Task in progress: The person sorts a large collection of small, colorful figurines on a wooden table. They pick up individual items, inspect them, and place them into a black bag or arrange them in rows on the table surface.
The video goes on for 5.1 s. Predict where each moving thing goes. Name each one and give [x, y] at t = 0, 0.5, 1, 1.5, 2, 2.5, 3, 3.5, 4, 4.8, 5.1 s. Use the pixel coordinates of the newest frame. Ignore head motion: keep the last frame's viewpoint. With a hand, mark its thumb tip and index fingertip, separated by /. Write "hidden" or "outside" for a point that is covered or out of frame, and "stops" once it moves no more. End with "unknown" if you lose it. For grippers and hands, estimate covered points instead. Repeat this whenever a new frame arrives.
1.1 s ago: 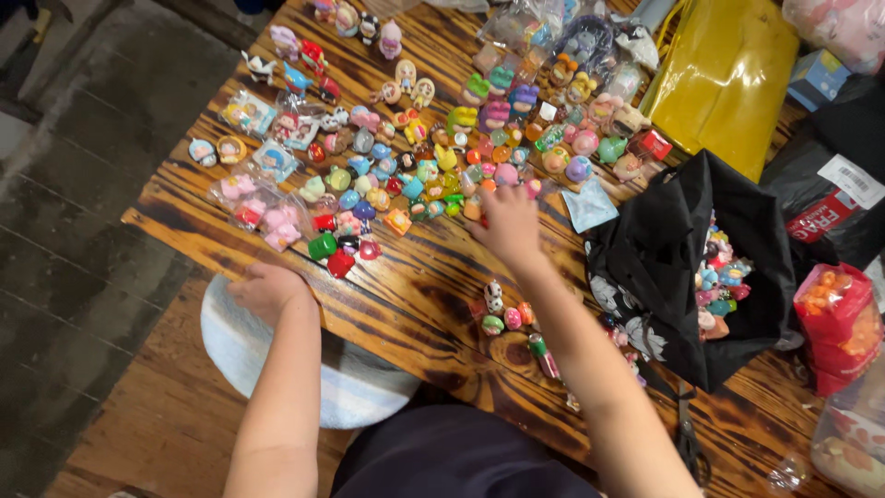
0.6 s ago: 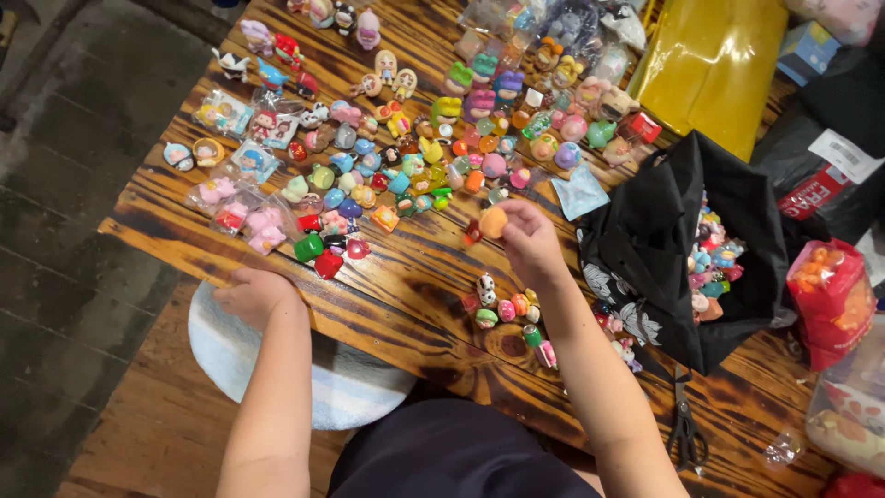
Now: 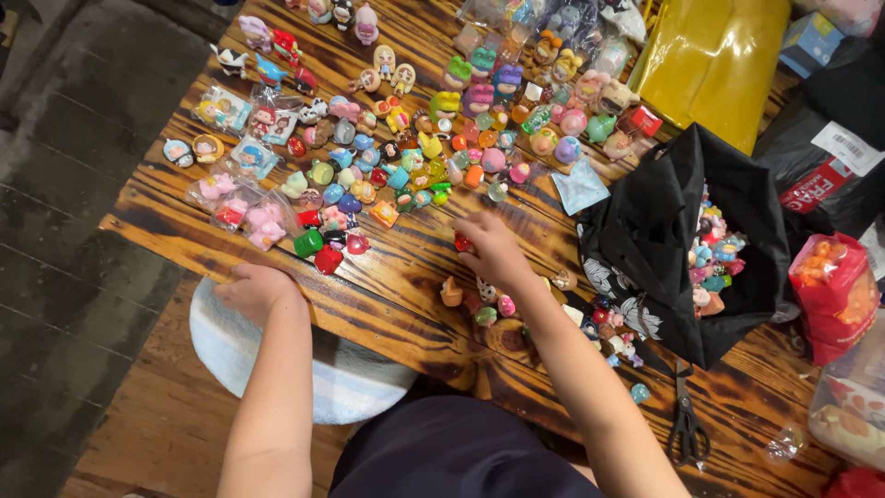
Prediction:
small translucent red toy: [463, 242] [474, 304] stops
clear round miniature cup: [498, 192] [497, 192] [499, 266] stops
pink miniature cup: [520, 173] [520, 173] [520, 173] [518, 231] [524, 244] [530, 257] [536, 270] stops
round pink figurine: [494, 160] [494, 160] [494, 160] [494, 160] [489, 164] [542, 209] [711, 233] stops
orange miniature jar: [473, 176] [473, 176] [473, 176] [473, 176] [473, 176] [473, 176] [473, 176] [477, 197] [489, 243] stops
small pink-topped toy: [474, 155] [474, 155] [474, 155] [474, 155] [474, 155] [474, 155] [474, 155] [474, 155] [472, 155] [487, 201] [447, 260]
right hand: [461, 253]/[459, 226] [502, 208]/[511, 191] [507, 243]/[504, 234] [516, 239]/[511, 226] [488, 180]/[497, 152] [563, 201]/[533, 201] [703, 223]/[713, 214] [472, 208]/[479, 192] [473, 174]/[479, 154] [475, 225]/[479, 218] [470, 218]/[474, 207]

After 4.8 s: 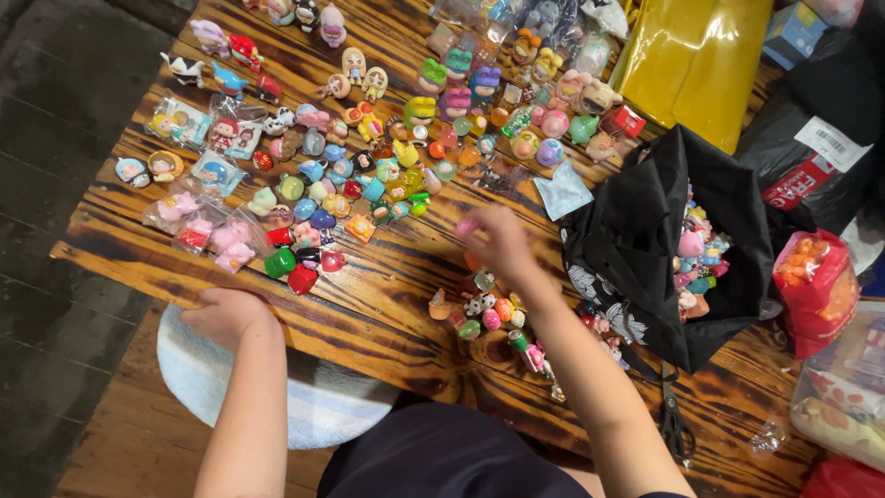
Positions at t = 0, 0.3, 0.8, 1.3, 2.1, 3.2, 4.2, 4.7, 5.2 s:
small pink-topped toy: [467, 225] [415, 301] stops
translucent amber miniature cup: [469, 156] [469, 156] [470, 197] [428, 298] stops
clear bluish miniature cup: [487, 144] [487, 144] [487, 144] [489, 147] hidden [465, 273] stops
clear peach miniature drink: hidden hidden hidden [482, 126] [482, 126] [468, 130] [465, 193] [474, 224] [501, 294]
right hand: [459, 235]/[463, 227] [454, 228]/[457, 216] [472, 204]/[482, 182] [489, 170]/[498, 154] [453, 265]/[448, 255] [467, 150]/[468, 119] [480, 189]/[466, 174] [471, 240]/[466, 217] [478, 197]/[478, 179]

